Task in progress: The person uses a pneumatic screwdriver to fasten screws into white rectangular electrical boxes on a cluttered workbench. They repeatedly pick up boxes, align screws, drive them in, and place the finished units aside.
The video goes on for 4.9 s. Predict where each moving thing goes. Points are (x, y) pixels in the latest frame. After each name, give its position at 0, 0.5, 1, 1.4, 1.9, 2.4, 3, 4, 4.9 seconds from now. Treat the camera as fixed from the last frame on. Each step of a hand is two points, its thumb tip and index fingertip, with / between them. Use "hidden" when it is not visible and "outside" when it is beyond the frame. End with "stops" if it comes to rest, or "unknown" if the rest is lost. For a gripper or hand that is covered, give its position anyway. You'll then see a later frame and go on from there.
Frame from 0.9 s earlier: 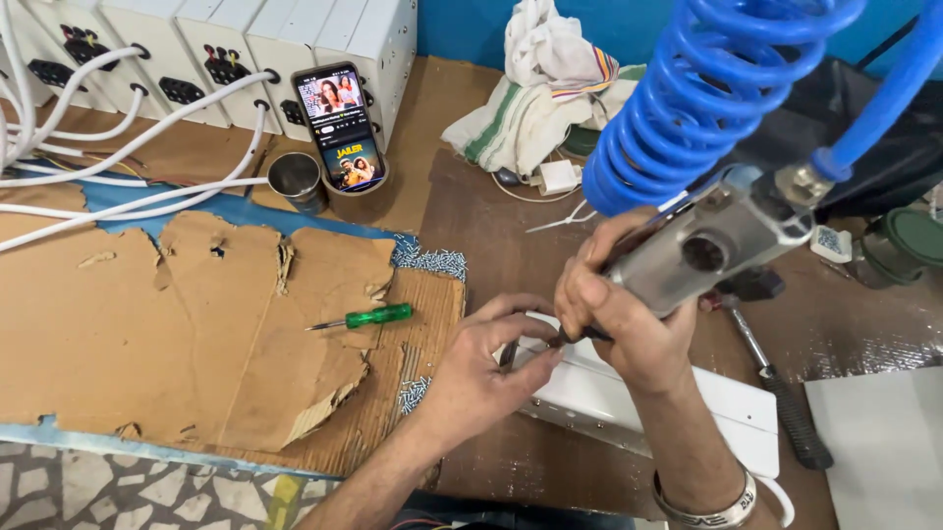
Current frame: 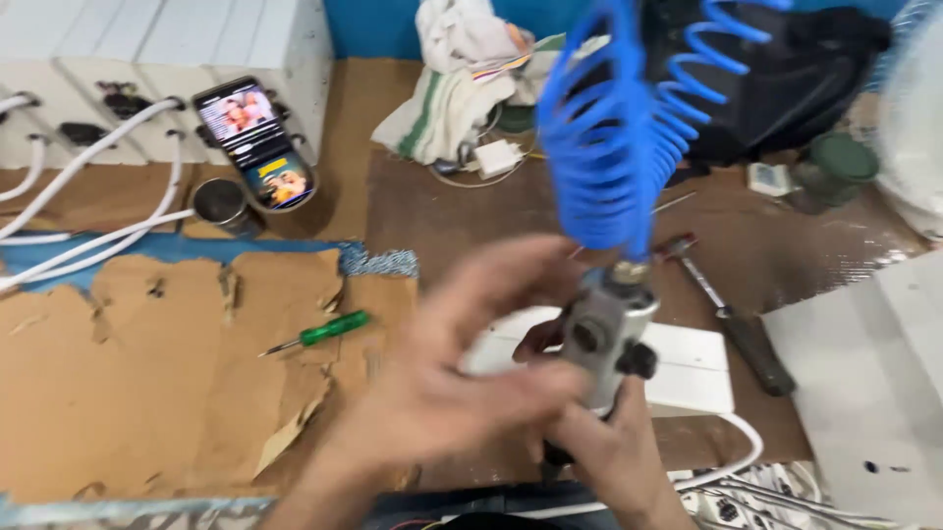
silver pneumatic screwdriver with blue coiled hose: (597, 353) (608, 385) (664, 375) (677, 356) (687, 352) (681, 378) (635, 281) (571, 231) (593, 261)
small metal screw: hidden hidden hidden hidden (444, 395) (507, 421) (493, 352) stops
left hand: (569, 361)/(552, 247) (530, 368)/(517, 275) (418, 403)/(421, 396) (417, 399)/(420, 394) (429, 403)/(437, 392) (480, 426)/(486, 412) (501, 368)/(467, 300) (502, 359)/(459, 301) (499, 356)/(459, 302)
right hand: (547, 401)/(543, 373) (552, 434)/(557, 391) (611, 393)/(608, 342) (602, 390)/(610, 337) (623, 382)/(615, 320) (669, 416)/(680, 333) (576, 273)/(591, 217) (488, 295)/(496, 239) (492, 302)/(506, 244)

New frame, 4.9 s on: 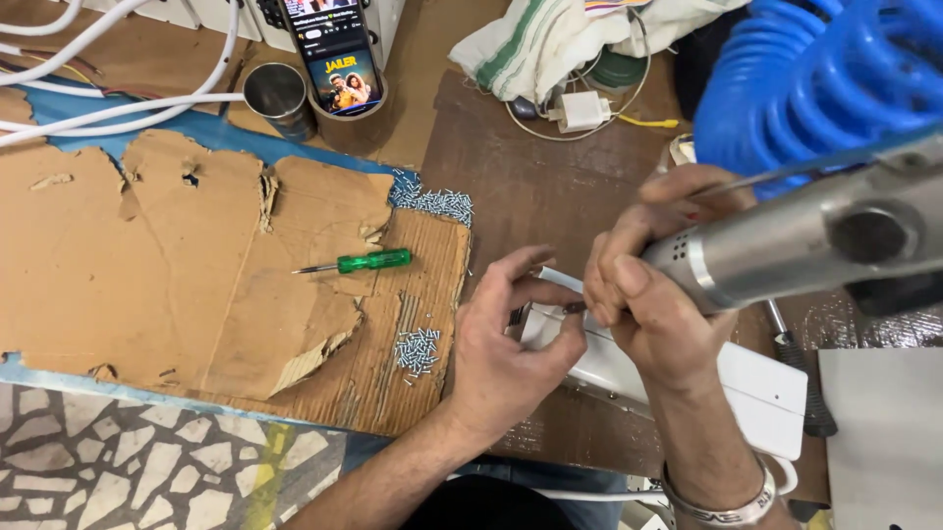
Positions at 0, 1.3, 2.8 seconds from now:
silver pneumatic screwdriver with blue coiled hose: (788, 247) (805, 146) outside
left hand: (577, 321)/(546, 250) outside (596, 309)/(592, 294)
right hand: (623, 266)/(656, 198) (628, 244)/(669, 162) (790, 234)/(834, 160)

